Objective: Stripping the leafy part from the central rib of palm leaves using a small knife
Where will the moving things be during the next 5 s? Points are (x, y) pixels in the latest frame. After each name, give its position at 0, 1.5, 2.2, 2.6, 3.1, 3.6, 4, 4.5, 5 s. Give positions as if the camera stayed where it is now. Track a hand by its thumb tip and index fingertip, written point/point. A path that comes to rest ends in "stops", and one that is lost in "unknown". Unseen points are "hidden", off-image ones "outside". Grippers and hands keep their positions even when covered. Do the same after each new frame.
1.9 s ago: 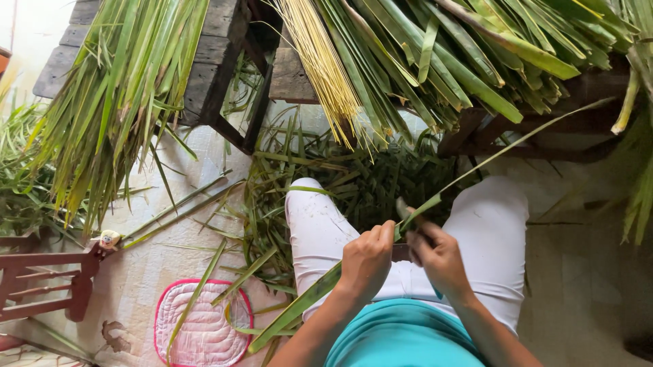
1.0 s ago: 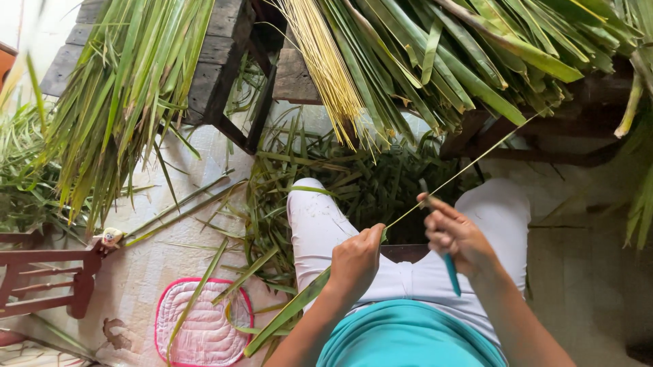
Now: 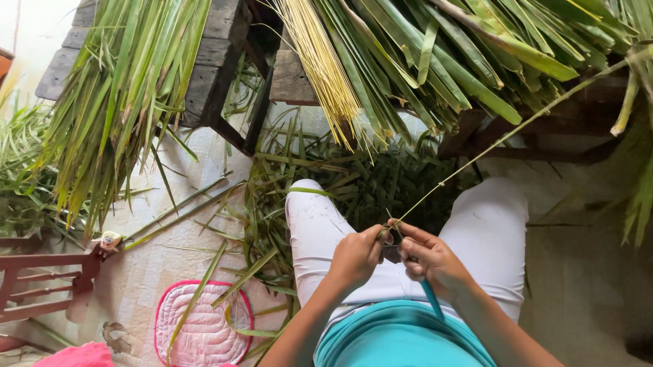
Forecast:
small knife with teal handle: (416, 265) (457, 241) (472, 227) (434, 255) (435, 244) (415, 274) (415, 269) (423, 273) (418, 258)
palm leaf with partly bare rib: (428, 194) (424, 207) (427, 202) (425, 201) (440, 194) (441, 191) (442, 198) (447, 186) (454, 195)
left hand: (387, 236)/(383, 247) (379, 241)/(381, 262) (368, 241)/(374, 235) (373, 241)/(379, 232) (382, 242)/(388, 225) (386, 238)/(387, 226) (389, 239)/(388, 230) (392, 233)/(399, 234) (398, 240)/(397, 228)
right hand: (407, 241)/(398, 220) (451, 214)/(439, 192) (466, 203)/(456, 179) (427, 226)/(418, 203) (434, 221)/(427, 197) (404, 256)/(399, 221) (406, 248)/(400, 218) (408, 252)/(401, 219) (407, 242)/(398, 215)

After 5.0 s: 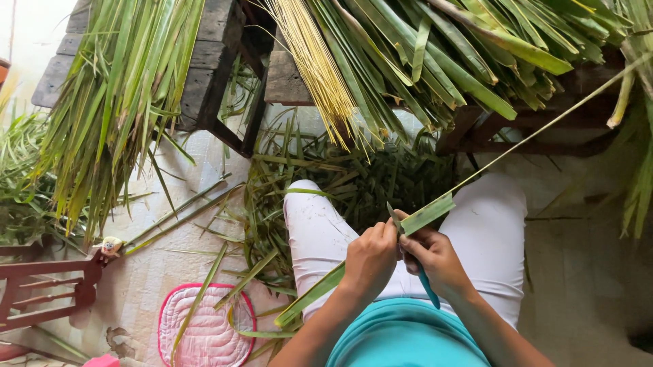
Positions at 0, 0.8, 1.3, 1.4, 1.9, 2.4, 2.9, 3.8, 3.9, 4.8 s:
small knife with teal handle: (414, 258) (409, 255) (448, 236) (426, 255) (443, 251) (456, 235) (466, 226) (418, 271) (423, 266) (449, 241)
palm leaf with partly bare rib: (449, 194) (444, 178) (448, 173) (449, 171) (446, 174) (452, 180) (447, 188) (450, 188) (449, 185) (454, 176)
left hand: (394, 240)/(392, 228) (376, 232)/(383, 213) (373, 242)/(377, 233) (382, 238)/(381, 243) (381, 245)/(386, 265) (372, 244)/(371, 246) (368, 246)/(367, 247) (379, 243)/(383, 235) (378, 241)/(384, 232) (369, 242)/(376, 235)
right hand: (403, 241)/(394, 215) (399, 236)/(394, 212) (444, 209)/(433, 187) (417, 230)/(408, 204) (434, 220)/(420, 199) (451, 206)/(440, 185) (465, 199)/(455, 177) (405, 246)/(397, 224) (412, 241)/(403, 217) (444, 212)/(433, 187)

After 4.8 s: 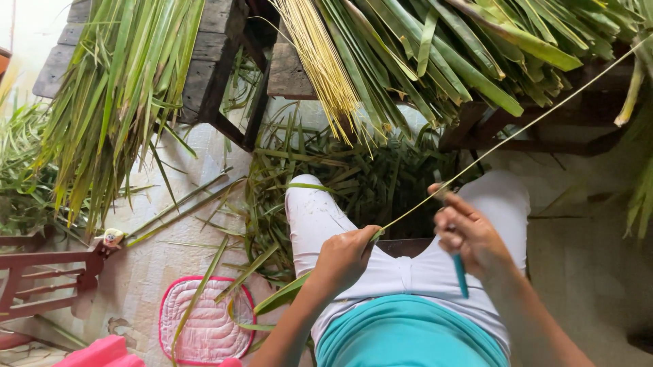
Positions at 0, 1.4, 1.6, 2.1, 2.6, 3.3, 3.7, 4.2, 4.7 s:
small knife with teal handle: (453, 240) (411, 265) (416, 267) (409, 237) (453, 220) (455, 230) (444, 244) (428, 264) (456, 232)
palm leaf with partly bare rib: (459, 174) (469, 175) (469, 174) (460, 162) (470, 156) (473, 151) (467, 162) (465, 153) (482, 156)
left hand: (372, 241)/(379, 233) (388, 236)/(388, 220) (392, 239)/(391, 235) (392, 234)/(399, 230) (377, 242)/(384, 232) (381, 241)/(383, 246) (385, 242)/(389, 253) (385, 240)/(390, 252) (382, 243)/(380, 238)
right hand: (448, 211)/(438, 185) (402, 244)/(395, 215) (404, 248)/(398, 217) (407, 244)/(403, 212) (449, 196)/(450, 172) (450, 204)/(438, 179) (436, 216)/(425, 197) (417, 240)/(402, 219) (454, 208)/(442, 185)

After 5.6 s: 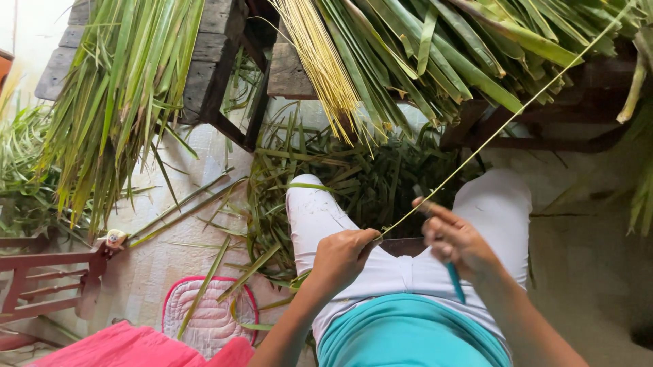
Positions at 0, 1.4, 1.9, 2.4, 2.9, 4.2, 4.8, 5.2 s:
small knife with teal handle: (443, 250) (466, 227) (445, 240) (443, 244) (443, 243) (413, 259) (430, 241) (426, 240)
palm leaf with partly bare rib: (474, 154) (481, 162) (478, 164) (479, 163) (484, 155) (485, 153) (492, 140) (488, 133)
left hand: (374, 242)/(375, 242) (367, 246)/(375, 234) (369, 241)/(378, 224) (374, 240)/(378, 235) (362, 249)/(368, 244) (379, 236)/(385, 226) (373, 237)/(376, 227) (379, 235)/(380, 234)
right hand: (435, 220)/(423, 200) (463, 201)/(451, 177) (441, 212)/(432, 191) (439, 216)/(429, 194) (439, 216)/(429, 190) (399, 240)/(393, 217) (418, 220)/(415, 197) (416, 220)/(412, 198)

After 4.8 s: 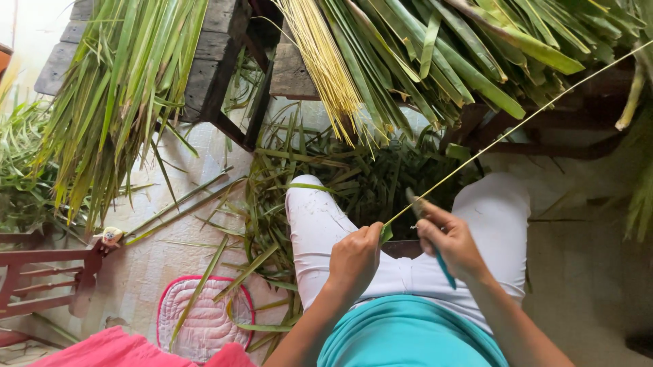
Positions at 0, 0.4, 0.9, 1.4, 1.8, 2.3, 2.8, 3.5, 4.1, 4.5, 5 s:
small knife with teal handle: (432, 243) (428, 242) (442, 231) (444, 234) (444, 238) (440, 247) (428, 267) (431, 266) (419, 275) (441, 258) (476, 221)
palm leaf with partly bare rib: (495, 143) (491, 136) (490, 143) (489, 141) (477, 141) (476, 137) (479, 130) (498, 140) (500, 147) (484, 136) (507, 151)
left hand: (374, 239)/(378, 228) (381, 236)/(382, 235) (375, 242)/(376, 241) (378, 241)/(381, 244) (380, 244)/(388, 246) (380, 241)/(390, 249) (388, 243)/(397, 246) (383, 240)/(389, 233) (386, 243)/(387, 240) (384, 231)/(363, 262) (367, 255)/(368, 265)
right hand: (420, 221)/(417, 199) (418, 222)/(414, 200) (435, 210)/(428, 191) (436, 212)/(429, 189) (437, 215)/(429, 193) (431, 224)/(423, 203) (418, 241)/(407, 218) (419, 239)/(408, 218) (409, 249)/(401, 227) (432, 230)/(423, 205) (478, 200)/(468, 172)

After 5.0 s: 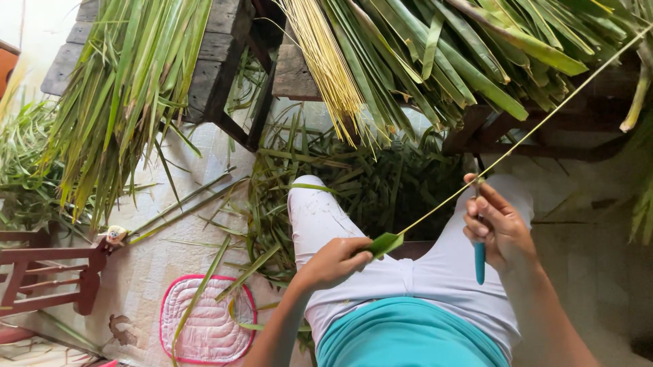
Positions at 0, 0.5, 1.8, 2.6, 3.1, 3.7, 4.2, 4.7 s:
small knife with teal handle: (479, 222) (411, 276) (418, 258) (440, 239) (413, 272) (411, 268) (406, 236) (432, 239)
palm leaf with partly bare rib: (510, 152) (486, 124) (503, 132) (489, 116) (498, 127) (519, 152) (519, 135) (506, 123)
left hand: (369, 255)/(370, 265) (387, 243)/(390, 234) (393, 246)/(399, 250) (378, 245)/(378, 260) (386, 239)/(390, 227) (391, 242)/(393, 233) (395, 234)/(394, 241) (389, 240)/(388, 244)
right hand: (481, 201)/(471, 173) (399, 255)/(390, 237) (412, 264)/(402, 253) (430, 219)/(427, 196) (399, 256)/(388, 223) (401, 250)/(392, 223) (401, 240)/(396, 243) (426, 218)/(424, 199)

